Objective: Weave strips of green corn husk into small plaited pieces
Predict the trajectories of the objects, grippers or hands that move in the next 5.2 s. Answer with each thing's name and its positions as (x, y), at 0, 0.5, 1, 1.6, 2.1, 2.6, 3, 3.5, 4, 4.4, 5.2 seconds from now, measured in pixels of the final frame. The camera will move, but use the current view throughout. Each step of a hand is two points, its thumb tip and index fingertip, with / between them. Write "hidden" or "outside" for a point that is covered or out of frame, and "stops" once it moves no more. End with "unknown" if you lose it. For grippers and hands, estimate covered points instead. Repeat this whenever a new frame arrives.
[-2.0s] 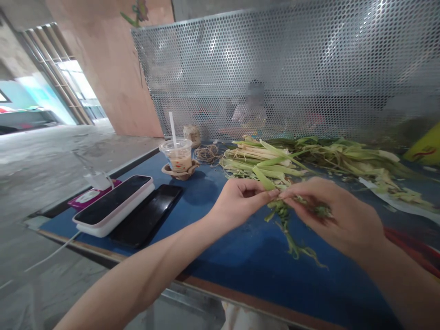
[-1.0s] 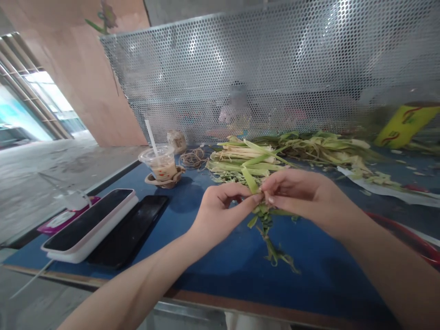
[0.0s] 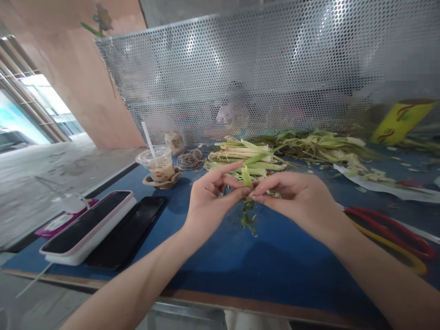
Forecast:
plaited green corn husk piece: (248, 202) (255, 199) (254, 198) (257, 196) (258, 195) (260, 193) (262, 195) (264, 197) (259, 198) (256, 195) (254, 204)
left hand: (251, 189)/(244, 168) (256, 197)/(244, 186) (252, 192)/(251, 195) (253, 194)/(245, 197) (252, 191)/(246, 191) (257, 200)/(252, 186) (254, 196)/(254, 197) (255, 195)/(254, 198) (248, 187)/(245, 194) (242, 189)/(243, 195) (260, 195)/(249, 198)
right hand: (254, 195)/(253, 196) (258, 191)/(258, 188) (261, 188)/(264, 183) (264, 185)/(265, 181) (264, 183)/(263, 181) (264, 183)/(264, 180) (264, 182)/(267, 179) (271, 181)/(273, 178) (273, 182)/(277, 180) (274, 181)/(283, 179) (266, 189)/(264, 186)

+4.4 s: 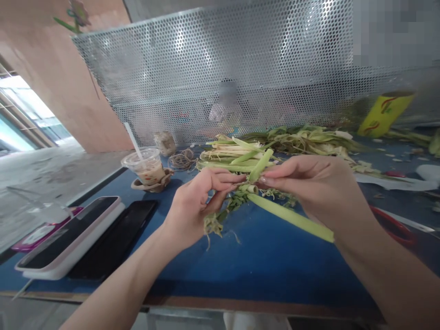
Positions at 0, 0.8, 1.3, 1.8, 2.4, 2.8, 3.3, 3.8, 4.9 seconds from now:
plaited green corn husk piece: (242, 195) (240, 205) (233, 200) (233, 206) (235, 199) (238, 203) (237, 206) (233, 206) (235, 203)
left hand: (228, 190)/(229, 197) (247, 195)/(237, 199) (230, 183)/(221, 189) (232, 212)/(228, 201) (232, 190)/(228, 201) (236, 193)/(233, 204) (235, 194)/(233, 204) (234, 189)/(229, 201) (233, 190)/(230, 194)
right hand: (260, 181)/(268, 179) (251, 189)/(250, 186) (251, 186)/(247, 183) (250, 189)/(248, 181) (255, 187)/(234, 176) (255, 191)/(248, 192) (254, 205)/(250, 205) (262, 203)/(263, 219) (255, 195)/(248, 199)

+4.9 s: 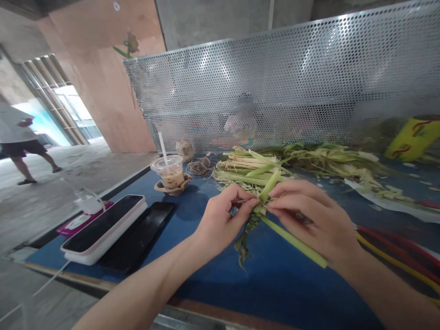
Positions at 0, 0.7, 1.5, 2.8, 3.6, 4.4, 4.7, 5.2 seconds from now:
plaited green corn husk piece: (258, 214) (267, 237) (280, 258) (269, 238) (269, 243) (270, 237) stops
left hand: (255, 201)/(252, 205) (265, 222)/(266, 222) (272, 246)/(262, 178) (263, 231)/(263, 233) (262, 228)/(267, 231) (269, 225)/(284, 185) (259, 230)/(284, 208) (261, 223)/(270, 219)
right hand: (278, 208)/(272, 211) (265, 215)/(281, 192) (268, 235)/(261, 207) (275, 218)/(266, 193) (281, 224)/(272, 190) (273, 214)/(267, 199) (269, 215)/(269, 218) (273, 207)/(277, 212)

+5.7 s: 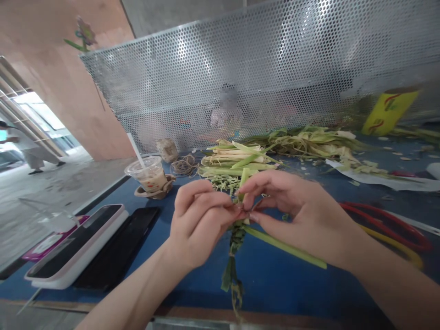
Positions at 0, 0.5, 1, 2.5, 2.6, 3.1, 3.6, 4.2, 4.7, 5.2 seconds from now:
plaited green corn husk piece: (239, 229) (242, 215) (242, 211) (242, 211) (243, 211) (235, 206) (234, 219) (238, 221) stops
left hand: (235, 206)/(234, 218) (241, 199)/(237, 204) (242, 197)/(238, 199) (239, 194)/(242, 197) (239, 194)/(243, 196) (234, 193)/(234, 199) (234, 207)/(233, 211) (238, 226)/(228, 229) (238, 226)/(237, 223) (232, 225)/(237, 220)
right hand: (254, 212)/(240, 195) (253, 204)/(242, 195) (254, 201)/(243, 193) (250, 203)/(233, 196) (250, 201)/(235, 194) (251, 198)/(246, 188) (247, 203)/(245, 202) (254, 219)/(248, 223) (267, 224)/(250, 222) (261, 220)/(249, 219)

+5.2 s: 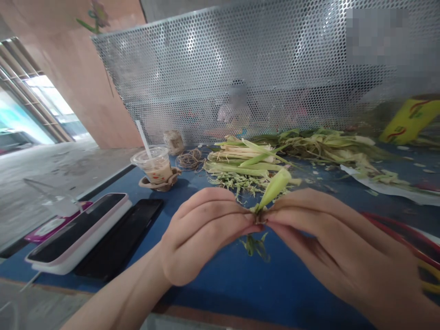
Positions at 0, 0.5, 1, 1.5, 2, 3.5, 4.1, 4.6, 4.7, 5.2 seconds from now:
plaited green corn husk piece: (258, 221) (259, 221) (260, 225) (259, 224) (256, 233) (257, 221) (258, 222) (264, 220) stops
left hand: (248, 227)/(255, 223) (252, 226)/(265, 226) (257, 212)/(256, 211) (256, 203)/(247, 211) (259, 219)/(251, 222) (256, 215)/(248, 216) (244, 216)/(246, 220) (253, 216)/(250, 219) (252, 216)/(248, 219) (253, 209)/(250, 210)
right hand: (283, 225)/(269, 223) (282, 225)/(268, 219) (274, 207)/(269, 205) (266, 214)/(253, 207) (271, 218)/(270, 223) (269, 210)/(277, 218) (266, 213)/(276, 224) (270, 209)/(282, 221) (268, 210)/(281, 221) (266, 201)/(259, 205)

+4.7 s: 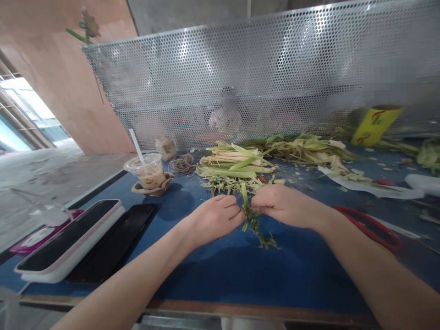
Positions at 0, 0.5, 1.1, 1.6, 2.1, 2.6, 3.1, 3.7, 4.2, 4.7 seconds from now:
plaited green corn husk piece: (250, 216) (253, 216) (247, 216) (244, 217) (254, 235) (250, 229) (242, 222) (246, 215) (239, 211) (239, 216)
left hand: (240, 214)/(236, 217) (240, 207)/(238, 209) (234, 204)/(239, 208) (240, 208)/(239, 207) (245, 225)/(243, 216) (244, 216)/(241, 216) (239, 210)/(236, 213) (238, 206)/(222, 167) (235, 201)/(215, 159) (236, 206)/(225, 164)
right hand: (254, 208)/(265, 217) (251, 200)/(246, 204) (243, 199)/(240, 198) (242, 201)/(240, 201) (244, 218)/(242, 215) (243, 208)/(240, 198) (241, 208)/(238, 206) (244, 199)/(240, 185) (244, 197)/(237, 179) (249, 204)/(232, 196)

